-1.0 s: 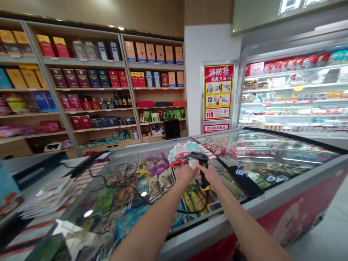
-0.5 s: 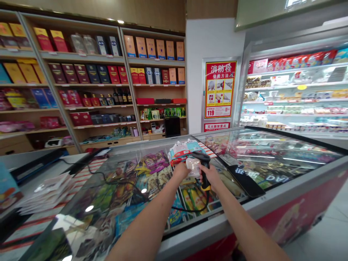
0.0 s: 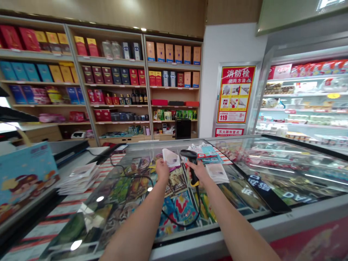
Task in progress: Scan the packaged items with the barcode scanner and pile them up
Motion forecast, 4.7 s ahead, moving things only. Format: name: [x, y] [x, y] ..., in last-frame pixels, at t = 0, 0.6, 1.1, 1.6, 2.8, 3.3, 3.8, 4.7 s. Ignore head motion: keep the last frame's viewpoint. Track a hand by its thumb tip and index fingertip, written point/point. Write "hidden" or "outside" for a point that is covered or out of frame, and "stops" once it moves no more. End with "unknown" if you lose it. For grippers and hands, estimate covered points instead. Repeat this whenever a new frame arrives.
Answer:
black and yellow barcode scanner: [191, 162] [191, 170] [189, 171] [139, 175] [139, 175] [193, 168] [218, 166] [212, 172]
flat white packet: [192, 164] [174, 158] [172, 158] [122, 158] [82, 165] [82, 173] stops
flat white packet: [217, 173] [217, 173] [217, 173] [217, 173] [217, 173] [217, 173] [209, 167] [188, 157]
right hand: [186, 163]/[190, 167] [185, 172]/[190, 175] [182, 171]/[187, 175] [130, 177]/[137, 180] [128, 176]/[136, 179] [186, 167]/[190, 172] [211, 165]/[213, 170] [205, 173]/[208, 174]

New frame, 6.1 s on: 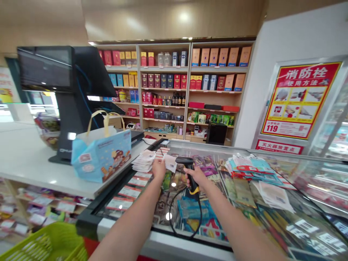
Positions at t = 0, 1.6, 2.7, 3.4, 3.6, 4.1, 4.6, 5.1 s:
black and yellow barcode scanner: [189, 170] [264, 180] [246, 175] [247, 182] [244, 180] [205, 171] [179, 172] [212, 168]
flat white packet: [170, 162] [159, 166] [159, 166] [159, 166] [159, 166] [159, 166] hidden hidden
flat white packet: [273, 196] [273, 196] [217, 159] [223, 163] [222, 162] [185, 159] [160, 168] [161, 165]
left hand: [164, 160]/[164, 162] [246, 184]/[246, 185] [212, 164]/[212, 163] [217, 166]/[217, 166] [216, 166]/[216, 166] [179, 162]/[180, 162] [153, 168]/[150, 169] [186, 170]/[183, 174]
right hand: [183, 170]/[186, 172] [254, 177]/[256, 181] [239, 174]/[243, 178] [240, 182]/[245, 187] [238, 182]/[242, 187] [198, 172]/[202, 176] [173, 173]/[177, 174] [206, 169]/[210, 173]

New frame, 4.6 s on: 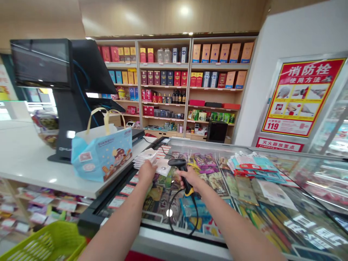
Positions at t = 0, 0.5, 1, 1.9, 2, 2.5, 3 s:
black and yellow barcode scanner: [182, 170] [215, 167] [284, 181] [256, 170] [253, 177] stops
flat white packet: [275, 194] [275, 194] [263, 183] [229, 156] [231, 156] stops
left hand: [155, 167]/[151, 167] [188, 169]/[185, 172] [260, 184]/[256, 187] [218, 158]/[218, 160] stops
right hand: [175, 172]/[179, 173] [209, 167]/[213, 172] [273, 178]/[276, 182] [249, 171]/[252, 174] [246, 176]/[250, 178] [249, 179]/[253, 180] [249, 180]/[252, 183]

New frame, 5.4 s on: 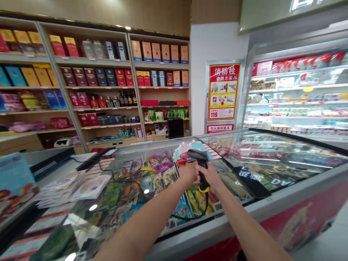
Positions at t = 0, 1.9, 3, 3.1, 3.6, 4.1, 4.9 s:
black and yellow barcode scanner: [201, 164] [179, 158] [176, 168] [174, 170] [130, 180] [97, 193] [173, 160]
flat white packet: [196, 168] [160, 157] [161, 157] [161, 159] [118, 169] [94, 192] [89, 187]
left hand: [196, 175]/[196, 176] [157, 161]/[157, 165] [158, 164]/[157, 166] [158, 164]/[157, 165] [113, 175]/[114, 176] [84, 192]/[78, 195] [155, 170]/[151, 176]
right hand: [193, 166]/[197, 169] [172, 162]/[177, 163] [171, 173]/[176, 174] [169, 173]/[174, 174] [120, 186]/[128, 184] [84, 202]/[96, 198] [167, 163]/[172, 164]

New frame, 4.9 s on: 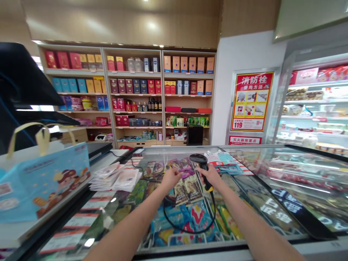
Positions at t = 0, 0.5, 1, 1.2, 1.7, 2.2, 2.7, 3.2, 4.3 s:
black and yellow barcode scanner: [202, 166] [223, 160] [221, 161] [214, 168] [209, 175] [209, 175] [208, 176] [183, 177] [112, 199]
red and white spout pouch: hidden hidden [206, 159] [192, 162] [188, 161] [187, 162] [187, 163] [156, 170] [59, 234]
right hand: [196, 168]/[200, 170] [217, 162]/[221, 164] [215, 162]/[218, 164] [209, 168]/[212, 172] [204, 177]/[209, 180] [204, 178]/[209, 180] [202, 177]/[206, 179] [176, 181]/[182, 180] [106, 213]/[115, 206]

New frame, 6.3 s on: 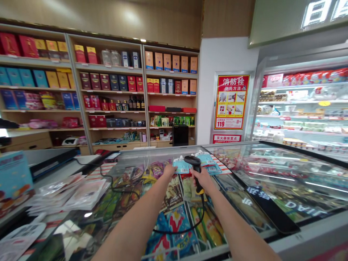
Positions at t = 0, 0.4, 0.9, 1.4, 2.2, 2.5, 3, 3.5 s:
black and yellow barcode scanner: [196, 168] [191, 173] [190, 176] [189, 177] [101, 213] [65, 234] [99, 212] [157, 185]
blue and white spout pouch: hidden [166, 159] [171, 159] [168, 161] [58, 221] outside [26, 245] [25, 231]
right hand: [189, 170]/[194, 171] [185, 175]/[190, 176] [185, 179]/[190, 179] [182, 181]/[188, 181] [87, 230]/[101, 219] [50, 258]/[70, 241] [85, 229]/[100, 218] [149, 192]/[156, 191]

